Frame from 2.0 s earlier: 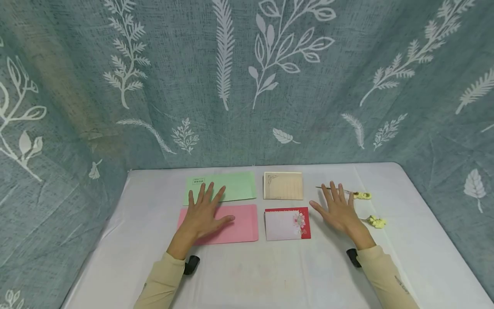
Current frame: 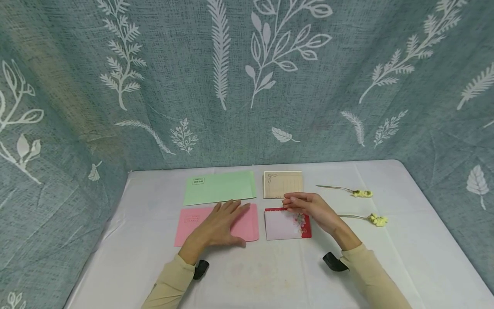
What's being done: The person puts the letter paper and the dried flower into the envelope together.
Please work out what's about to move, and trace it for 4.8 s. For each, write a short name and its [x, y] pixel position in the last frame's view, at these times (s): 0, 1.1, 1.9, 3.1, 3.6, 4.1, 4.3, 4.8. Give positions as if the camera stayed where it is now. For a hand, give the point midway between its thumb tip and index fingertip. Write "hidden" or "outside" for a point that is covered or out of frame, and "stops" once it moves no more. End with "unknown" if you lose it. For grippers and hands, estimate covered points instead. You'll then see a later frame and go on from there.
right hand: [276, 196] [249, 218] [245, 223] [255, 216] [283, 204] [295, 209] [297, 214] [297, 218]

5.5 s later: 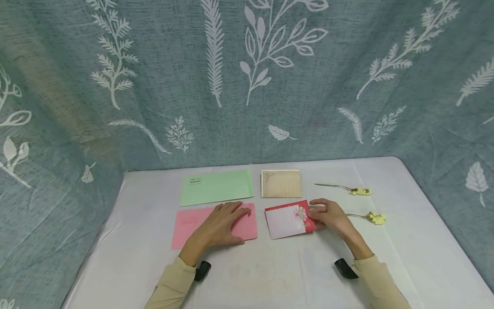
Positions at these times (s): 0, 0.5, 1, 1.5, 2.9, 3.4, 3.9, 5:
red floral letter paper: [289, 220] [287, 215] [276, 213] [275, 217] [266, 221] [260, 222] [258, 222] [252, 224]
right hand: [297, 208] [294, 209] [285, 209] [283, 213] [273, 214] [264, 215] [259, 216] [243, 220]

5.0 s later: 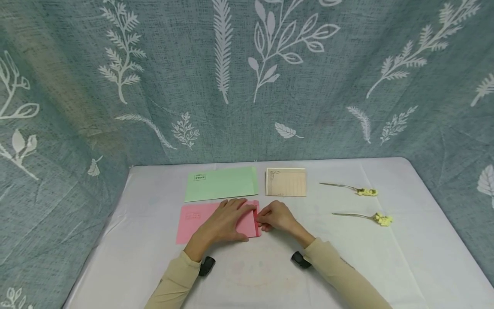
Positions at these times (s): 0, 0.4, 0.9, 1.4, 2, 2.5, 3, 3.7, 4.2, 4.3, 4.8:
yellow dried flower: [373, 218] [373, 218] [373, 218] [373, 218] [373, 218] [373, 218] [373, 217] [367, 211] [363, 210] [361, 209] [355, 207]
right hand: [247, 218] [243, 218] [251, 214] [287, 201] [331, 197] [365, 206] [368, 217] [369, 220] [364, 218] [360, 217] [354, 215]

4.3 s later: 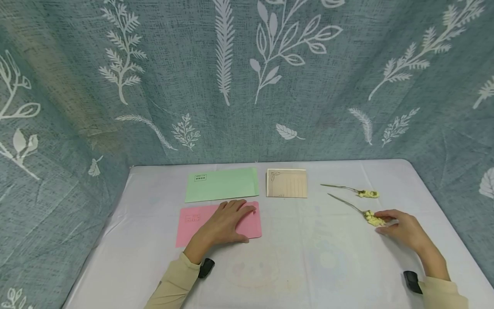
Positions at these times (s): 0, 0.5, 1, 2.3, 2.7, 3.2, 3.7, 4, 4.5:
yellow dried flower: [364, 214] [358, 211] [358, 212] [315, 211] [301, 209] [286, 212] [277, 216] [274, 216] [268, 213]
right hand: [361, 219] [355, 217] [354, 217] [320, 209] [307, 210] [291, 210] [283, 211] [279, 210] [273, 208]

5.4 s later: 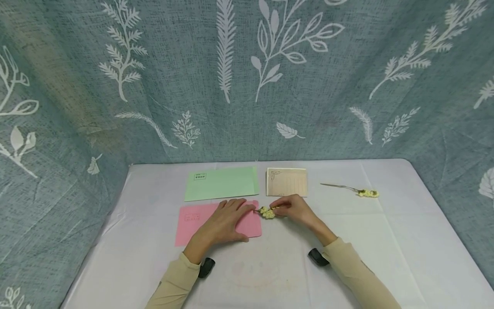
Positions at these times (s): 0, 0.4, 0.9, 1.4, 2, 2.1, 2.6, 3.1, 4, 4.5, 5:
right hand: [262, 207] [256, 208] [249, 208] [249, 207] [245, 207] [245, 207] [244, 208] [243, 211] [247, 206] [251, 207] [247, 210]

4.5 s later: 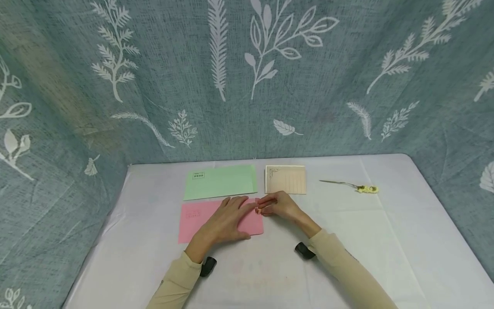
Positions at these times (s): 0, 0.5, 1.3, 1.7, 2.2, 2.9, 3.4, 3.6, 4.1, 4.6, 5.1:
left hand: [245, 218] [245, 218] [245, 219] [245, 218] [241, 188] [240, 182] unknown
right hand: [249, 205] [246, 208] [254, 200] [256, 189] [251, 175] [245, 176] [244, 176] [244, 176] [245, 179] [272, 171] [293, 170]

